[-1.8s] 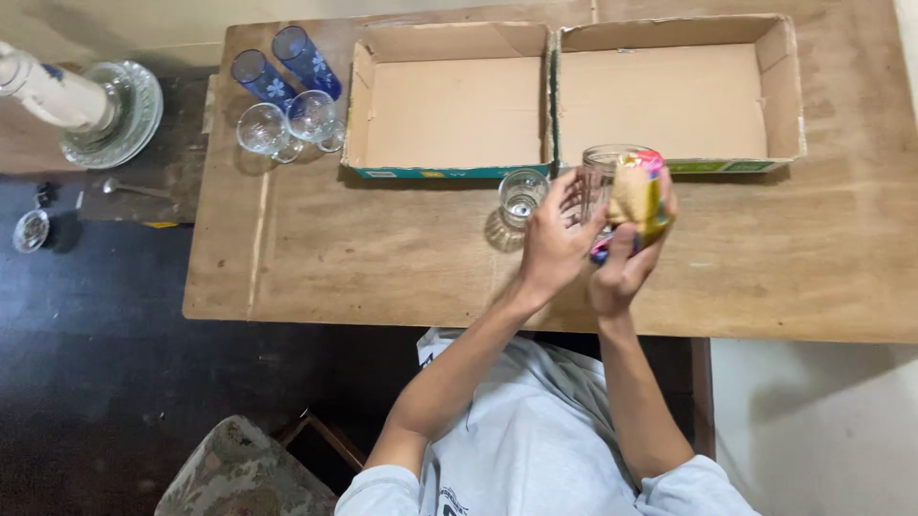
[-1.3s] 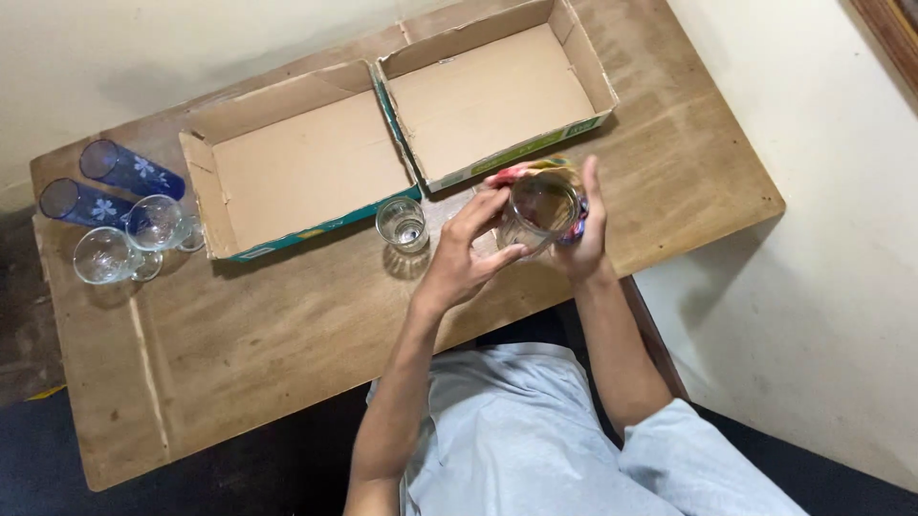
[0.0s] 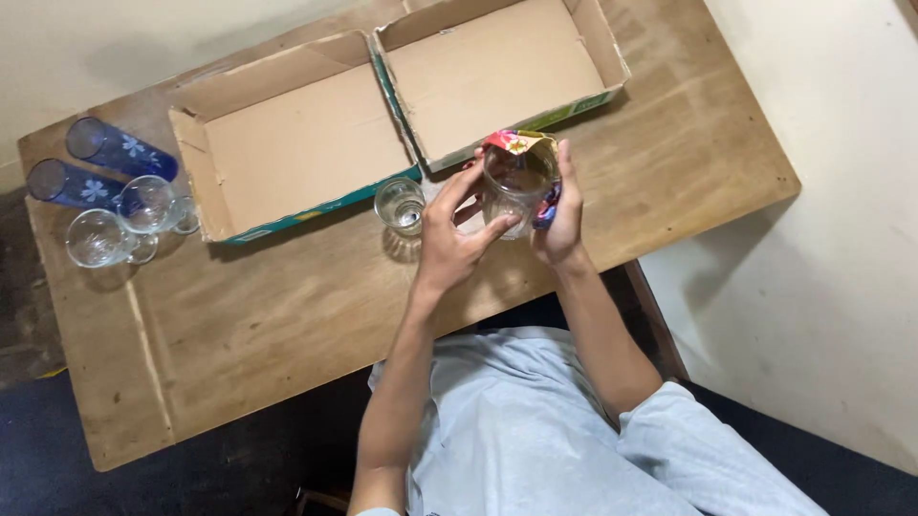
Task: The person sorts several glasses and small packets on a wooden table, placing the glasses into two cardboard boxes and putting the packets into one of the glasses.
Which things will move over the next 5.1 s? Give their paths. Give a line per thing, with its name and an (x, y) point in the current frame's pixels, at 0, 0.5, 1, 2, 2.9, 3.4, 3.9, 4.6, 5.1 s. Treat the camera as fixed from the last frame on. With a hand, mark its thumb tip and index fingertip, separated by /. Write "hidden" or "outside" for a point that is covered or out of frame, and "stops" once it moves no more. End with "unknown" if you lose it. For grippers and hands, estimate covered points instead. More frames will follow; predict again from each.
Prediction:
clear ribbed drinking glass: (515, 185) (502, 179) (518, 201) (506, 224) (489, 232) (499, 234) (486, 234) (498, 246) (500, 236)
colorful packet-like patterned cloth: (531, 155) (527, 188) (531, 171) (525, 246) (529, 207) (540, 209) (527, 209) (533, 222) (528, 212)
left hand: (520, 218)/(491, 156) (513, 216)/(473, 161) (517, 233)/(494, 171) (520, 250)/(480, 208) (514, 253)/(473, 216) (521, 243)/(488, 234) (514, 255)/(473, 222) (475, 221)/(503, 266) (530, 250)/(477, 205)
right hand: (568, 143)/(527, 127) (545, 184)/(529, 163) (562, 158)/(527, 145) (531, 204)/(509, 205) (528, 194)/(517, 199) (541, 196)/(523, 205) (522, 195)/(508, 202) (528, 206)/(511, 209) (531, 200)/(517, 204)

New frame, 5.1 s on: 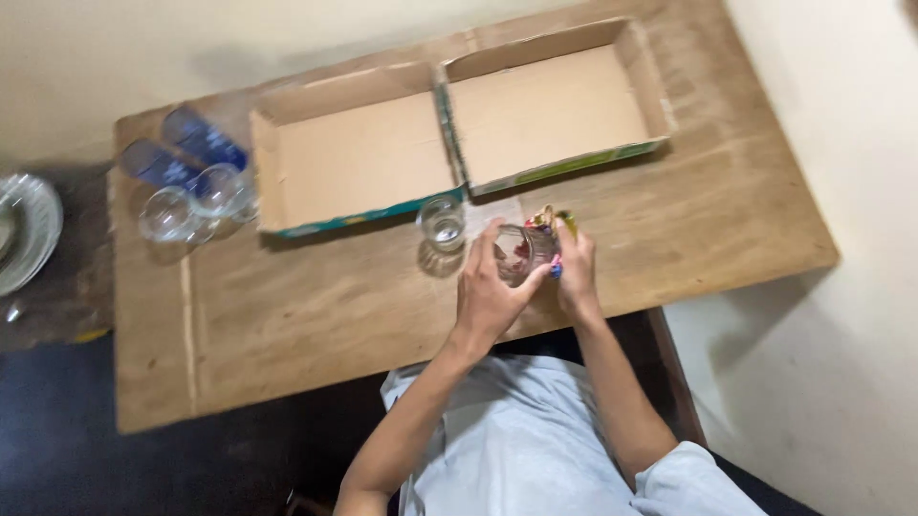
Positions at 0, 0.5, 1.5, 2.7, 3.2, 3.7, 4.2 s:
clear ribbed drinking glass: (522, 251) (534, 235) (507, 241) (509, 245) (512, 241) (528, 231) (482, 249)
colorful packet-like patterned cloth: (552, 232) (569, 206) (542, 225) (546, 228) (550, 227) (568, 223) (521, 232)
left hand: (549, 266)/(505, 218) (548, 246)/(526, 209) (485, 238)/(504, 234) (529, 271)/(508, 220) (503, 241)/(509, 237) (540, 259)/(523, 207) (477, 257)/(467, 237)
right hand: (556, 221)/(543, 224) (575, 212)/(567, 201) (566, 202)/(544, 231) (562, 193)/(534, 226) (578, 192)/(545, 225) (595, 197)/(563, 227) (553, 206)/(526, 234)

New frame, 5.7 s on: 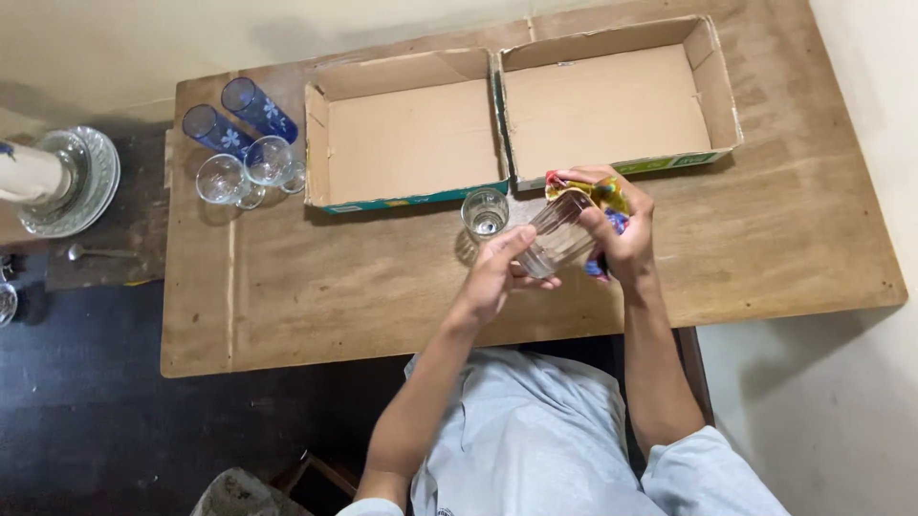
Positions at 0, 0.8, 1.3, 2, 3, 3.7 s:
clear ribbed drinking glass: (556, 235) (577, 238) (547, 170) (531, 67) (522, 47) (524, 47)
colorful packet-like patterned cloth: (600, 205) (616, 258) (587, 208) (544, 98) (539, 72) (538, 71)
left hand: (528, 231)/(542, 229) (570, 260)/(600, 238) (566, 194)/(544, 109) (516, 140)/(490, 85) (491, 108)/(477, 101) (505, 115)/(507, 111)
right hand: (572, 220)/(560, 179) (611, 201)/(591, 223) (553, 195)/(574, 133) (530, 91)/(546, 53) (525, 77)/(540, 48) (526, 74)/(543, 46)

